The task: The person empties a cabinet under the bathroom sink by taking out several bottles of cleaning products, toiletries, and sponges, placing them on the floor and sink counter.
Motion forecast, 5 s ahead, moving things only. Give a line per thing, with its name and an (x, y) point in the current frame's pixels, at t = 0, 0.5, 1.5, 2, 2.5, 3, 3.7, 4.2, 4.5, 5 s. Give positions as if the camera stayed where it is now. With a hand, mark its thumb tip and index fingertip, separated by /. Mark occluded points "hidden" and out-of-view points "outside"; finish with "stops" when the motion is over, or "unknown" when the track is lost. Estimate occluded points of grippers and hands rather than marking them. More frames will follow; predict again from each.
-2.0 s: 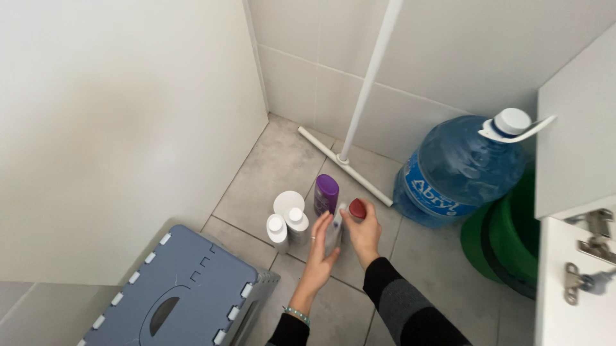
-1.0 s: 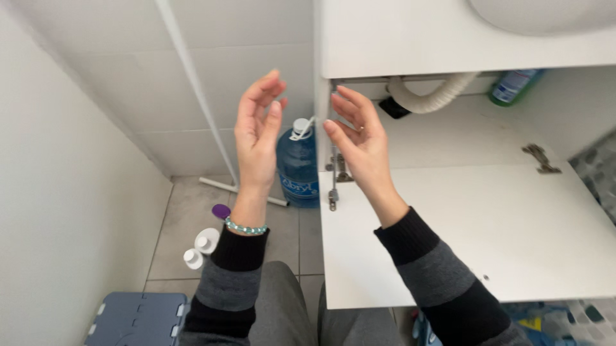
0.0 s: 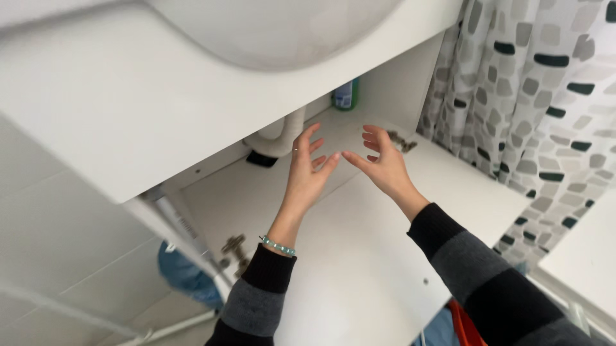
blue and green cleaner bottle with blue cap: (346, 95) (346, 95) (355, 104) (415, 144) (404, 200) (236, 250) (239, 246) (196, 283) outside outside
small black plastic case: (262, 159) (262, 159) (262, 159) (262, 159) (262, 159) (262, 159) (267, 165) (283, 198) (273, 214) (119, 285)
left hand: (338, 152)/(318, 123) (355, 109)/(333, 83) (344, 116)/(322, 98) (405, 173)/(373, 137) (405, 248)/(377, 191) (277, 276)/(240, 236) (261, 279)/(223, 244) (248, 304)/(205, 254) outside/(145, 320) outside
right hand: (345, 155)/(366, 128) (353, 115)/(376, 90) (346, 99)/(362, 89) (404, 143)/(409, 130) (405, 205)/(405, 178) (284, 187)/(290, 167) (263, 173)/(270, 154) (284, 211)/(285, 183) (278, 231)/(271, 196) (121, 310)/(109, 268)

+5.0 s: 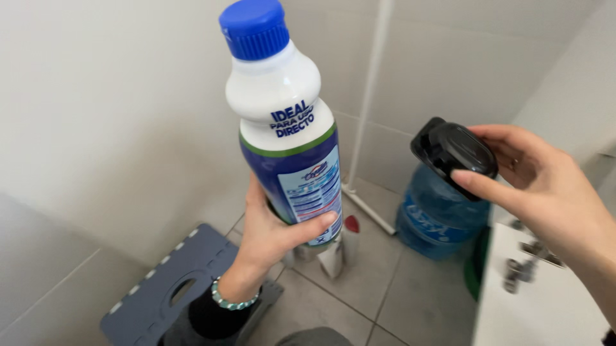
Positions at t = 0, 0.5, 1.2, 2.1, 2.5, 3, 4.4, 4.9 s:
blue and green cleaner bottle with blue cap: (292, 144) (236, 209) (262, 259) (328, 122) outside hidden outside outside
small black plastic case: (454, 157) (331, 174) (331, 240) (332, 272) stops
left hand: (330, 217)/(293, 152) (251, 228)/(233, 202) (269, 265)/(256, 245) (337, 182)/(325, 121) outside unknown
right hand: (459, 175)/(471, 137) (324, 179)/(338, 165) (323, 244)/(338, 236) (293, 152)/(317, 61) outside unknown

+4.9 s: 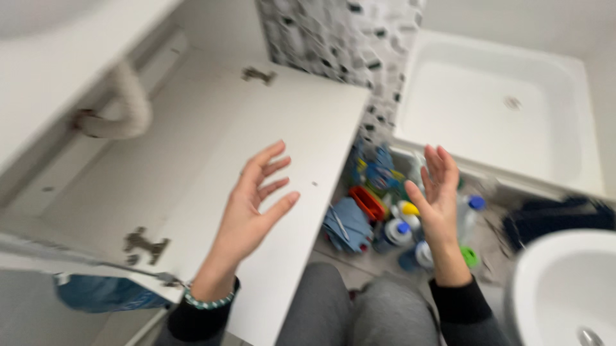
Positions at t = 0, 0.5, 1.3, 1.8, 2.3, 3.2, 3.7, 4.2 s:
green Cif spray bottle: (407, 175) (407, 175) (407, 175) (406, 176) (424, 38) (227, 164) (235, 142) (247, 134)
left hand: (297, 196)/(282, 145) (218, 225)/(207, 211) (249, 194)/(214, 157) (244, 180)/(237, 152) (274, 161)/(243, 115) (226, 196)/(210, 174) (240, 181)/(179, 165) (262, 183)/(205, 155)
right hand: (406, 183)/(440, 148) (247, 219)/(250, 174) (389, 141)/(406, 125) (412, 157)/(424, 149) outside (223, 92)/(216, 64) (239, 79)/(239, 72) (236, 73)/(235, 66)

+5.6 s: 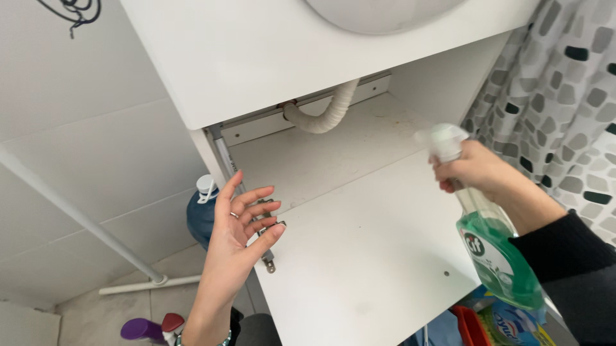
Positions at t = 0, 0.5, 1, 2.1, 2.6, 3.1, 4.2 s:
green Cif spray bottle: (486, 235) (548, 222) outside outside (588, 318) (585, 311) (585, 311)
blue cloth with toothbrush: (438, 333) (438, 333) (438, 333) (438, 333) (438, 333) (438, 333) (465, 328)
left hand: (280, 226)/(240, 171) (301, 222)/(264, 163) (445, 237)/(424, 153) (472, 273)/(481, 268) (457, 260)/(463, 254) (476, 255)/(483, 248) (483, 268)/(493, 260)
right hand: (438, 176)/(433, 167) (510, 149)/(514, 139) outside (594, 313)/outside (558, 307)/(577, 305) (565, 292)/(574, 285) outside/(455, 338)

